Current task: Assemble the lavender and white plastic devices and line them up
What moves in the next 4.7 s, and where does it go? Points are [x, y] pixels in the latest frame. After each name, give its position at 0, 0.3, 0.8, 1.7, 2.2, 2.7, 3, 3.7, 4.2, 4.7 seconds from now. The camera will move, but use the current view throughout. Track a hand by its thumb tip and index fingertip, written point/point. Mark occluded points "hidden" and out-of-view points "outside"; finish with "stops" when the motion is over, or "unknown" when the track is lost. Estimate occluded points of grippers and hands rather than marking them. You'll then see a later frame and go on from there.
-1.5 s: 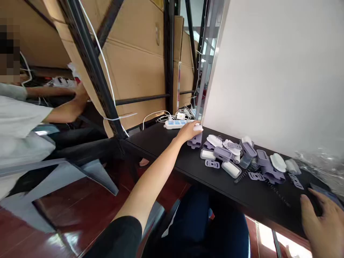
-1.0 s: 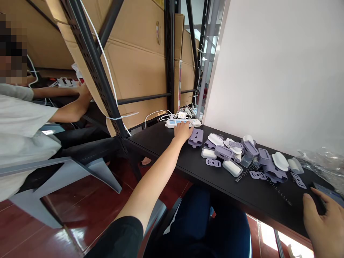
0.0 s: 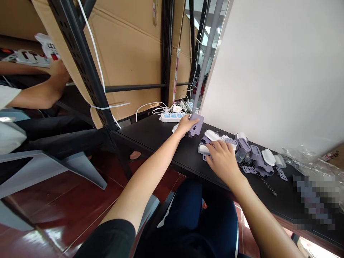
lavender device housing: [196, 125] [194, 119] [191, 115] [193, 118] [194, 115] [233, 129] [228, 132] [231, 132] [233, 131] [234, 132]
white roller insert: [203, 149] [205, 144] [207, 134] [234, 143] [248, 148] [256, 130] [255, 130] [245, 130] stops
clear plastic cap: [203, 149] [199, 148] [208, 134] [241, 158] [243, 164] stops
left hand: [200, 120]/[196, 117] [196, 112]/[193, 113] [188, 109]/[188, 110] [191, 110]/[192, 111] [195, 111]/[193, 110] [232, 133]/[235, 122] [227, 138]/[232, 123] [230, 138]/[233, 124] stops
right hand: [210, 154]/[208, 149] [202, 146]/[201, 147] [210, 133]/[211, 135] [241, 151]/[244, 146] [252, 145]/[252, 147] [256, 127]/[258, 125] [255, 128]/[255, 126] [242, 131]/[244, 127] [243, 132]/[237, 126] [245, 130]/[238, 125]

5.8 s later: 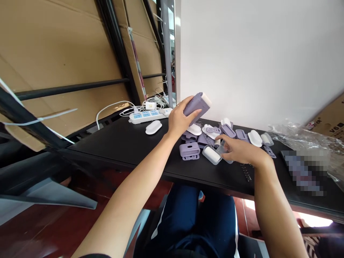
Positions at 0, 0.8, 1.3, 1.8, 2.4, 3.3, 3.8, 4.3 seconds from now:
lavender device housing: [196, 107] [208, 120] [209, 120] [208, 120] [210, 121] [209, 122] [209, 120] [178, 106]
white roller insert: [206, 100] [221, 118] [222, 119] [221, 118] [225, 120] [224, 117] [222, 113] [167, 93]
clear plastic cap: [223, 150] [240, 126] [236, 118] [238, 118] [226, 120] [225, 117] [221, 113] [165, 93]
left hand: [198, 111]/[193, 96] [210, 127]/[209, 111] [211, 127]/[211, 111] [211, 127]/[208, 109] [212, 129]/[212, 112] [215, 128]/[213, 111] [212, 120]/[209, 106] [169, 97]/[174, 99]
right hand: [223, 155]/[216, 144] [235, 120]/[241, 105] [247, 113]/[249, 108] [247, 112]/[243, 111] [232, 115]/[226, 116] [221, 121]/[224, 109] [228, 117]/[228, 105] [204, 132]/[202, 128]

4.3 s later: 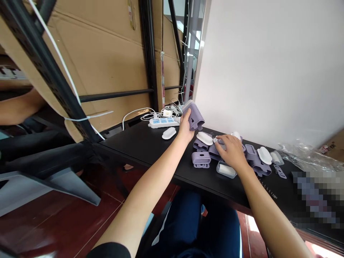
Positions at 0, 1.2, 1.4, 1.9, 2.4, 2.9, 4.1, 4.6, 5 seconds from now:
white oval brush pad: [169, 133] [193, 119] [208, 116] [220, 123] [220, 124] [212, 123] [188, 115] [190, 121] [188, 128]
lavender device housing: [195, 117] [173, 111] [197, 116] [211, 122] [213, 124] [207, 122] [190, 122] [190, 128] [187, 134]
white roller insert: [188, 105] [168, 99] [198, 101] hidden hidden hidden hidden hidden hidden
clear plastic cap: [188, 105] [168, 99] [198, 100] [209, 105] [212, 109] [207, 107] hidden hidden hidden
left hand: [189, 108]/[192, 110] [164, 103]/[175, 105] [192, 102]/[201, 105] [209, 110]/[212, 107] [210, 112]/[213, 110] [201, 110]/[211, 114] [180, 114]/[191, 114] [185, 117]/[187, 119] [188, 124]/[187, 123]
right hand: [217, 143]/[215, 138] [190, 123]/[193, 115] [207, 118]/[213, 107] [221, 117]/[219, 113] [222, 120]/[221, 112] [208, 126]/[213, 110] [206, 139]/[205, 140] [215, 143]/[219, 139] [216, 139]/[218, 138]

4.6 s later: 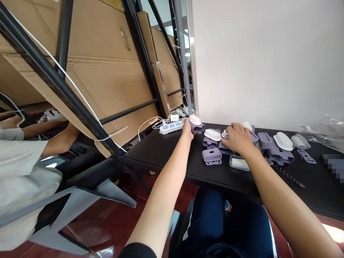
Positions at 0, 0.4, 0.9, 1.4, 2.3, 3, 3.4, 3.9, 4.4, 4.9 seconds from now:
white oval brush pad: [195, 120] [195, 127] stops
lavender device housing: [197, 127] [196, 134] [195, 134] stops
flat lavender slotted plate: hidden hidden hidden [225, 121] [220, 116] [222, 116] stops
metal coil spring: hidden hidden [225, 119] [236, 114] [225, 124] [224, 122] [225, 123] [226, 127] [227, 130] [231, 136]
left hand: [190, 118]/[193, 119] [195, 124]/[193, 123] [206, 116]/[208, 114] [224, 123]/[223, 124] [217, 120]/[219, 118] [217, 120]/[221, 117] [217, 120]/[221, 117] [219, 122]/[221, 119] stops
right hand: [224, 138]/[227, 133] [225, 133]/[227, 131] [228, 126]/[228, 124] [234, 115]/[233, 116] [224, 123]/[224, 124] [226, 121]/[223, 126] [227, 121]/[223, 128] stops

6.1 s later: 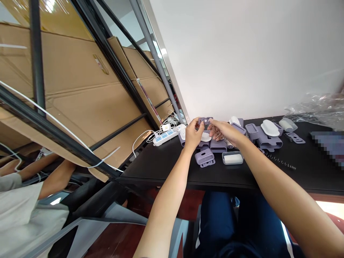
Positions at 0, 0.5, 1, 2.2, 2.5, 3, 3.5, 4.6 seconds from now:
lavender end cap: [204, 157] [204, 157] [202, 156] [219, 121] stops
flat lavender slotted plate: [205, 122] [205, 121] [182, 122] [186, 120] stops
metal coil spring: [217, 133] [216, 134] [191, 118] [202, 121] stops
left hand: [203, 122]/[204, 120] [206, 122]/[207, 118] [178, 116]/[181, 115] [191, 115]/[188, 111] [193, 116]/[189, 110] [194, 117]/[190, 110] stops
right hand: [209, 119]/[209, 130] [207, 122]/[208, 132] [204, 159]/[195, 152] [221, 115]/[216, 117] stops

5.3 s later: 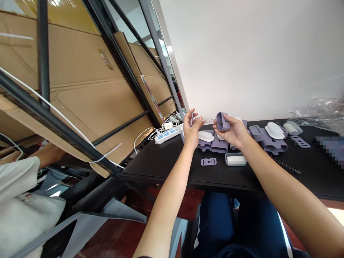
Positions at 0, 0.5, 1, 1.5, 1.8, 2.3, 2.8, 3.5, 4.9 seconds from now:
white oval brush pad: hidden [184, 133] [187, 132] [179, 142] [179, 140] [187, 134] [195, 139] [200, 137] [201, 134]
lavender device housing: hidden [184, 139] [189, 139] [179, 147] [182, 143] [191, 135] [198, 140] [203, 138] [204, 134]
lavender end cap: [223, 122] [222, 123] [225, 120] [226, 121] [225, 123] [228, 120] [222, 122] [217, 125] [214, 128]
flat lavender slotted plate: [192, 120] [195, 120] [196, 117] [197, 125] [196, 130] [199, 129] hidden hidden hidden
metal coil spring: [207, 120] [208, 121] [208, 119] [209, 122] [208, 127] [212, 125] [212, 130] hidden hidden
left hand: [202, 117]/[195, 110] [205, 118]/[198, 111] [183, 118]/[185, 115] [182, 140]/[181, 133] [185, 150]/[182, 129] [193, 144]/[189, 125] [198, 147]/[196, 129] [203, 146]/[202, 128] [202, 142]/[203, 125]
right hand: [223, 116]/[220, 117] [218, 118]/[220, 119] [220, 115]/[224, 115] [221, 116]/[225, 117] [221, 117]/[223, 119] [223, 115]/[225, 116] [217, 118]/[219, 116] [215, 117]/[212, 119] [215, 119]/[210, 120]

